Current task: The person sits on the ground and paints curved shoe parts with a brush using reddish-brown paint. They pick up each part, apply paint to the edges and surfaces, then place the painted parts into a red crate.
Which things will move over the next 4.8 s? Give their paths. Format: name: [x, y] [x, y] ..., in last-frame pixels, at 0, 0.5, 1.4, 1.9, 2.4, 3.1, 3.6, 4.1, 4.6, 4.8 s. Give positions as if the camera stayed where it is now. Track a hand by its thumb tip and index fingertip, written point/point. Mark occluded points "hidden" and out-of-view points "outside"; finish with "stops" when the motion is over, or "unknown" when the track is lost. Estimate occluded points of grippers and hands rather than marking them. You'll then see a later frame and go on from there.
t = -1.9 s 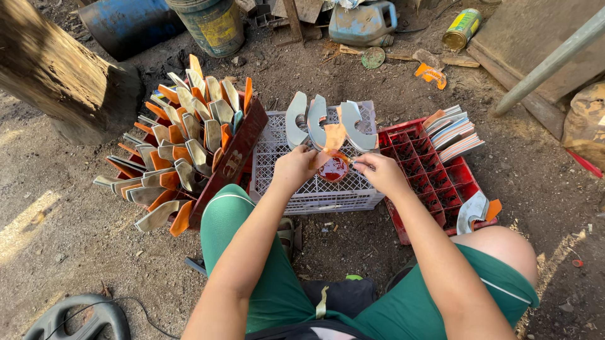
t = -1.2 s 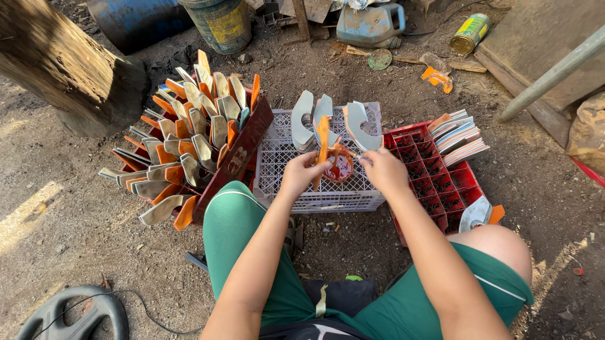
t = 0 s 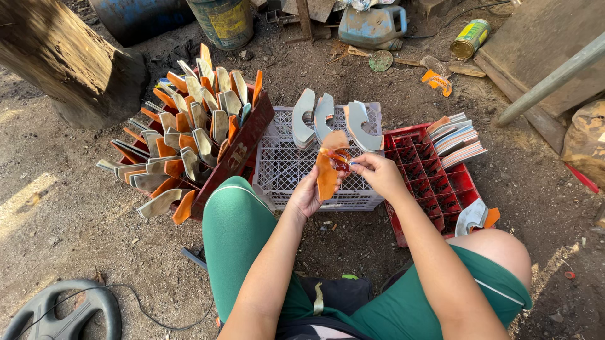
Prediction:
blue and white handled brush: [352, 163] [352, 167] [369, 153] [363, 158] [379, 146] [377, 147] [365, 158] [374, 153] [356, 163] [379, 150]
right hand: [355, 166]/[355, 162] [356, 167]/[357, 164] [368, 161]/[370, 160] [367, 165]/[368, 160] [379, 154]/[380, 149] [377, 155]/[378, 150] [369, 162]/[369, 156] [379, 160]/[379, 155] [363, 164]/[364, 158] [379, 156]/[382, 155]

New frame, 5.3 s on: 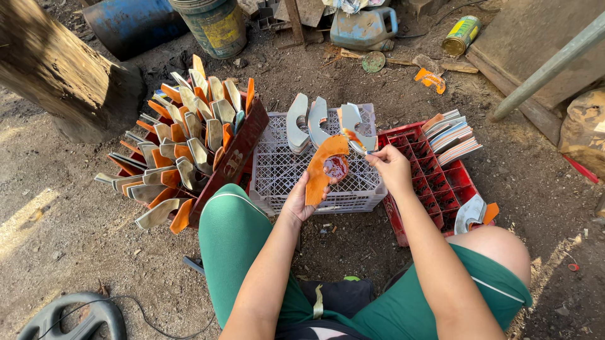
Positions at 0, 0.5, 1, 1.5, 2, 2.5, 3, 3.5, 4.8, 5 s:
orange curved shoe part: [317, 169] [310, 166] [317, 168] [318, 172] [317, 172] [297, 160] [290, 158] [243, 151] [181, 165] [178, 166]
blue and white handled brush: [364, 151] [361, 159] [345, 167] [352, 169] [362, 153] [342, 174] [342, 175] hidden hidden hidden
left hand: [304, 170]/[323, 168] [297, 167]/[319, 166] [303, 167]/[322, 167] [304, 169]/[323, 171] [304, 168]/[323, 169] [290, 166]/[311, 159] [286, 165]/[299, 154] [241, 160]/[247, 141] [176, 174]/[189, 156] [173, 177]/[186, 160]
right hand: [367, 156]/[373, 159] [369, 165]/[371, 164] [354, 171]/[358, 167] [359, 172]/[362, 169] [365, 160]/[368, 158] [350, 179]/[350, 173] [342, 167]/[356, 156] [276, 158]/[282, 141] [174, 152]/[184, 142] [166, 156]/[179, 145]

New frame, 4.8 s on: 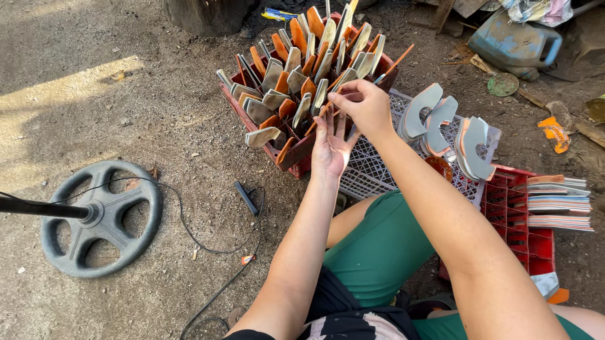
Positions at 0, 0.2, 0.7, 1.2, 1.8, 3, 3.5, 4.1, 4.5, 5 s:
orange curved shoe part: [323, 113] [317, 112] [312, 113] [312, 118] [315, 119] [319, 126] stops
pale grey curved shoe part: [417, 108] [417, 108] [417, 108] [417, 108] [417, 108] [417, 108] [417, 108] [418, 109] [415, 132] [391, 180]
left hand: [315, 119]/[328, 106] [307, 120]/[319, 107] [313, 128]/[331, 129] [328, 161]/[324, 152] [329, 162]/[326, 154] [360, 184]/[340, 133] [442, 96]/[432, 80] [422, 90]/[413, 76] [418, 93]/[413, 81] [392, 156]/[375, 145]
right hand: [333, 98]/[342, 92] [320, 98]/[331, 92] [322, 92]/[332, 90] [315, 108]/[329, 102] [317, 105]/[325, 103] [438, 105]/[443, 100] [436, 155]/[443, 152] [413, 121]/[426, 120] [421, 161]/[415, 151] [396, 195]/[389, 197]

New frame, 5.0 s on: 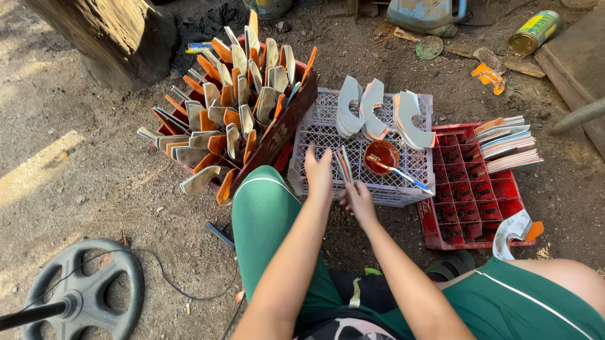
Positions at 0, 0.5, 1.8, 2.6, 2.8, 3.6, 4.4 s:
pale grey curved shoe part: [342, 170] [319, 164] [360, 155] [424, 163] [423, 165] [427, 179] [394, 161]
left hand: [328, 150]/[312, 143] [327, 165]/[332, 171] [349, 144]/[349, 133] [401, 195]/[408, 164] [394, 200]/[405, 168] [401, 209]/[406, 184] [378, 196]/[385, 168]
right hand: [346, 184]/[343, 188] [350, 182]/[346, 179] [384, 186]/[381, 137] [452, 130]/[439, 141] [450, 128]/[437, 144] [460, 144]/[442, 154] [427, 157]/[430, 158]

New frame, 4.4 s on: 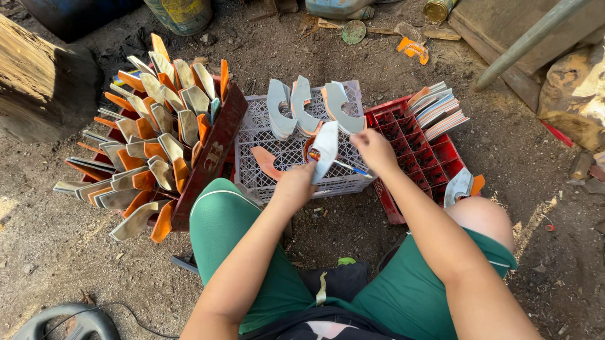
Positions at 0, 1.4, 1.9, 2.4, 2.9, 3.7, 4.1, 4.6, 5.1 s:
blue and white handled brush: [347, 166] [329, 161] [334, 159] [333, 160] [336, 156] [345, 160] [335, 150] [335, 152] [333, 147]
pale grey curved shoe part: [324, 151] [302, 149] [293, 144] [296, 142] [296, 141] [296, 138] [295, 138] [295, 138] [309, 142]
left hand: [315, 189]/[314, 161] [297, 184]/[292, 164] [299, 178]/[289, 159] [298, 178]/[289, 157] [296, 176]/[289, 156] [282, 173]/[283, 157] [286, 172]/[284, 145] [287, 170]/[285, 146] [288, 174]/[294, 150]
right hand: [352, 139]/[358, 140] [333, 168]/[340, 157] [334, 167]/[339, 154] [338, 171]/[341, 156] [345, 161]/[345, 152] [360, 165]/[359, 158] [350, 153]/[348, 144] [349, 156]/[349, 146] [343, 150]/[341, 144]

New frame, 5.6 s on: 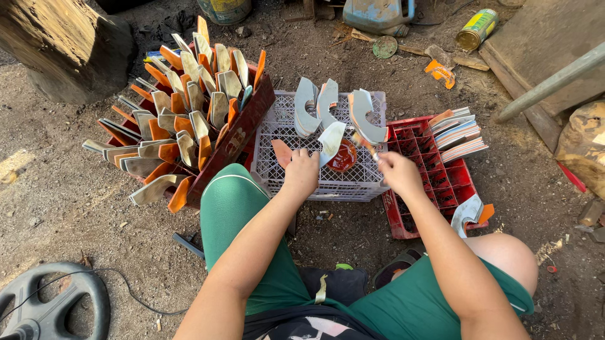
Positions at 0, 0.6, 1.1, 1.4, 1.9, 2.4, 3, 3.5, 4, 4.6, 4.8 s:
blue and white handled brush: [375, 156] [365, 155] [354, 161] [354, 159] [368, 159] [378, 142] [368, 158] [385, 141] [355, 153] [359, 152] [373, 144]
left hand: [311, 177]/[313, 157] [313, 172]/[319, 154] [316, 175]/[323, 156] [314, 177]/[321, 158] [311, 169]/[315, 151] [307, 168]/[310, 150] [311, 168]/[319, 145] [325, 154]/[335, 151] [319, 152]/[336, 149] [322, 150]/[339, 148] [317, 147]/[336, 144]
right hand: [380, 164]/[378, 157] [368, 162]/[367, 154] [364, 164]/[363, 158] [365, 164]/[364, 158] [374, 167]/[372, 160] [383, 150]/[379, 141] [375, 166]/[373, 160] [389, 145]/[381, 139] [364, 159]/[363, 151] [367, 158]/[366, 148] [372, 153]/[374, 145]

